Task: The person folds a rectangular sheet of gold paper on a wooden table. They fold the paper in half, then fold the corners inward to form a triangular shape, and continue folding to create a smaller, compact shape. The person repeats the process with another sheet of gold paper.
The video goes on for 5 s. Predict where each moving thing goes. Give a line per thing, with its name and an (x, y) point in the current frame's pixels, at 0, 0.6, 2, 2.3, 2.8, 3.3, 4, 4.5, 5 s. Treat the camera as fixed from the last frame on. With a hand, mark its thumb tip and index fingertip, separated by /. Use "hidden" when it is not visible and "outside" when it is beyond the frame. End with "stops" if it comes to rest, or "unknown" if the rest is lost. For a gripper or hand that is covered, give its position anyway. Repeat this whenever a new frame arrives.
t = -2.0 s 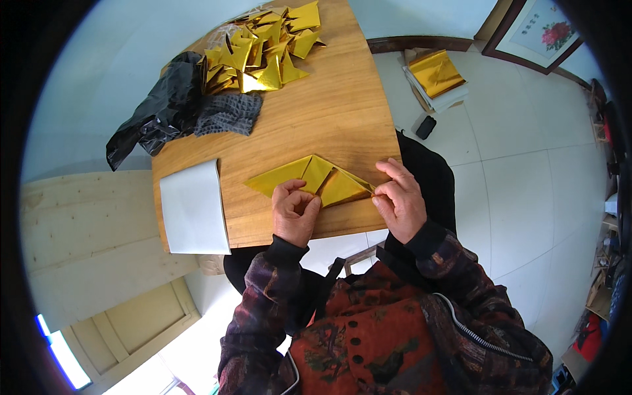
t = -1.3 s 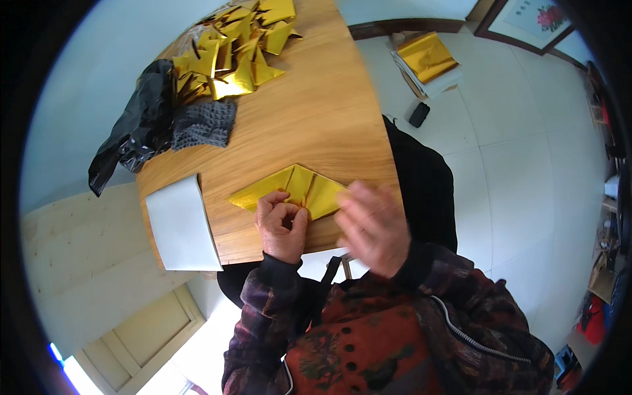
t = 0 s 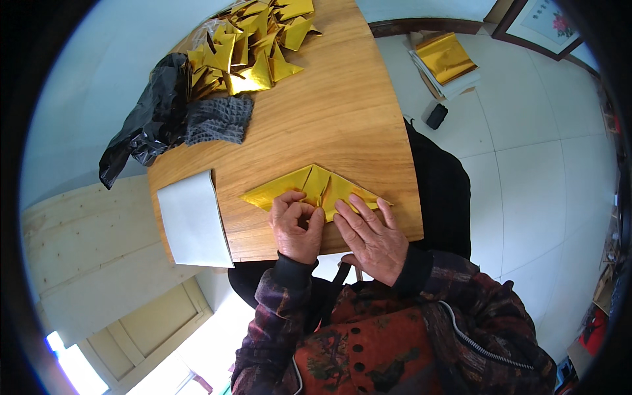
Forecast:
left hand: (318, 212)/(312, 214) (317, 218)/(313, 218) (318, 216)/(310, 222) (317, 216)/(310, 222) (318, 213)/(311, 220) (309, 212)/(310, 197) (320, 206)/(314, 174) stops

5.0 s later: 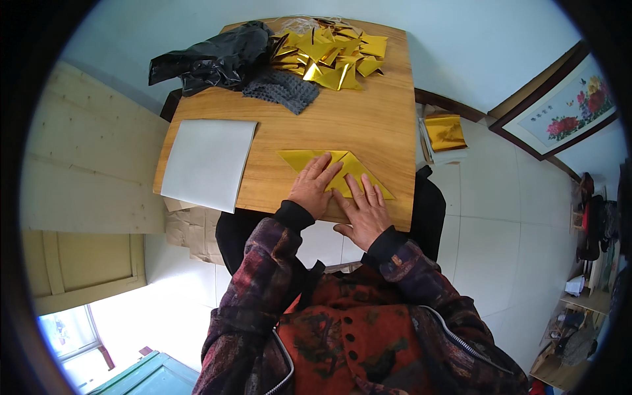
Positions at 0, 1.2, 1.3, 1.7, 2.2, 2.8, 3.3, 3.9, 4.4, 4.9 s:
folded gold paper sheet: (340, 175) (342, 171) (342, 171) (338, 172) (336, 178) (341, 195) (342, 195) (348, 190) stops
left hand: (329, 191)/(339, 162) (323, 191)/(341, 165) (323, 190)/(340, 164) (312, 160)/(319, 140) (313, 166)/(313, 159) (319, 216)/(326, 207) (317, 210)/(330, 202) (324, 189)/(328, 184) stops
right hand: (336, 228)/(335, 192) (337, 230)/(333, 194) (343, 229)/(338, 194) (355, 202)/(355, 190) (359, 182)/(365, 162) (363, 214)/(361, 191) (358, 231)/(360, 194) (369, 200)/(373, 197) stops

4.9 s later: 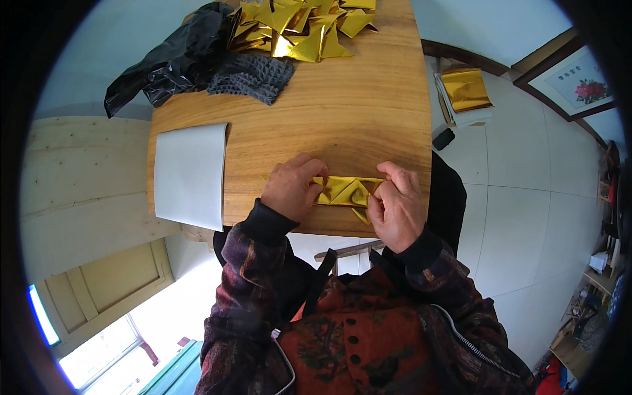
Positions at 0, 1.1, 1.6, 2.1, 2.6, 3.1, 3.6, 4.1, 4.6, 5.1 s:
folded gold paper sheet: (344, 191) (340, 190) (340, 191) (341, 187) (340, 179) (341, 178) (340, 178) (345, 179) stops
left hand: (315, 186)/(323, 177) (316, 186)/(322, 177) (316, 184)/(321, 179) (326, 192)/(328, 174) (324, 194)/(325, 179) (353, 232)/(343, 179) (348, 235)/(362, 192) stops
right hand: (375, 199)/(380, 196) (351, 226)/(346, 184) (352, 224)/(347, 183) (351, 217)/(349, 180) (350, 208)/(350, 174) (351, 203)/(350, 171) (353, 211)/(351, 170) (369, 228)/(374, 190) (371, 238)/(384, 199) (361, 226)/(373, 183)

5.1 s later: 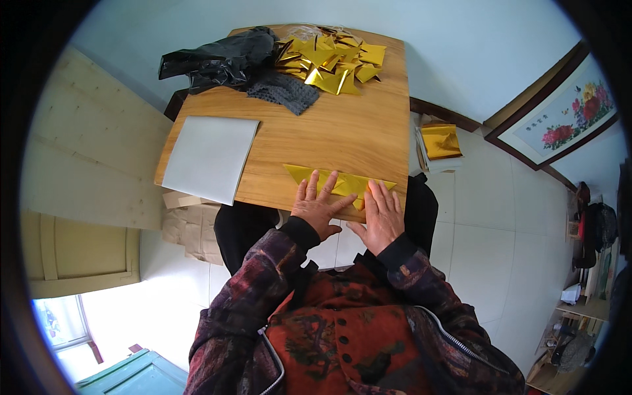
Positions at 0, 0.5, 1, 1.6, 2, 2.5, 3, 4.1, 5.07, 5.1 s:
left hand: (338, 230)/(353, 195) (340, 222)/(341, 187) (299, 187)/(283, 159) (319, 215)/(306, 181) (340, 205)/(334, 175) (307, 192)/(291, 164) (329, 200)/(332, 177) (334, 203)/(342, 179) (331, 211)/(347, 185) (332, 211)/(347, 185)
right hand: (349, 225)/(363, 188) (339, 218)/(347, 181) (339, 222)/(347, 181) (337, 226)/(345, 181) (336, 226)/(344, 181) (335, 227)/(343, 181) (349, 239)/(357, 202) (359, 219)/(348, 206) (358, 210)/(359, 209) (358, 210)/(360, 209)

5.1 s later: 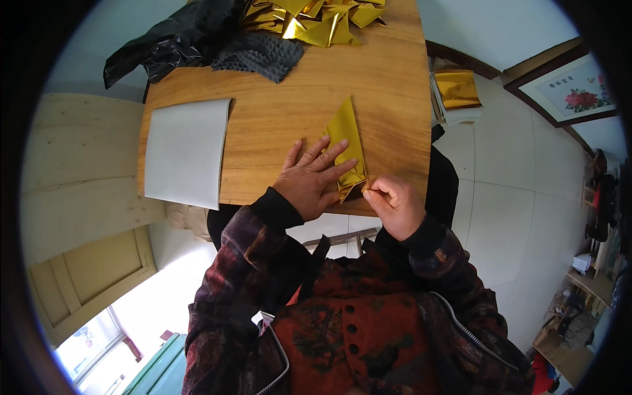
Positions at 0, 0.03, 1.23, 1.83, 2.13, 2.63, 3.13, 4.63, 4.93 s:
right hand: (368, 196)/(370, 194) (368, 196)/(370, 195) (367, 185)/(370, 183) (369, 181)/(373, 179) (368, 181)/(373, 179) (370, 180)/(374, 177) (360, 214)/(352, 185) (357, 215)/(347, 195) (357, 216)/(346, 195)

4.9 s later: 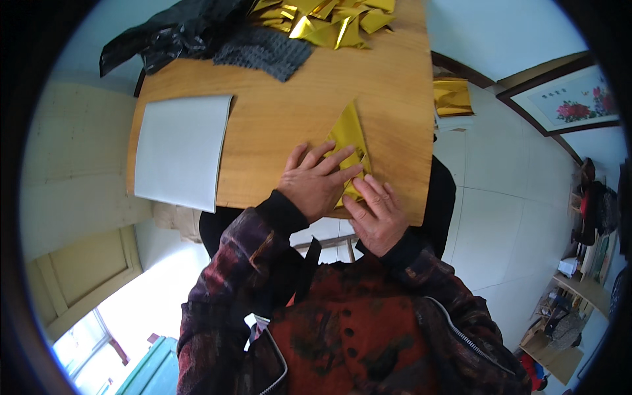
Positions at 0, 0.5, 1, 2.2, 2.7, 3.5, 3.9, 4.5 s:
left hand: (336, 188)/(357, 168) (335, 189)/(353, 166) (342, 186)/(353, 163) stops
right hand: (356, 220)/(346, 199) (350, 217)/(345, 199) (350, 217)/(344, 195) (372, 185)/(372, 192) (370, 186)/(373, 194) (368, 193)/(379, 189) (346, 230)/(350, 192) (357, 221)/(348, 193)

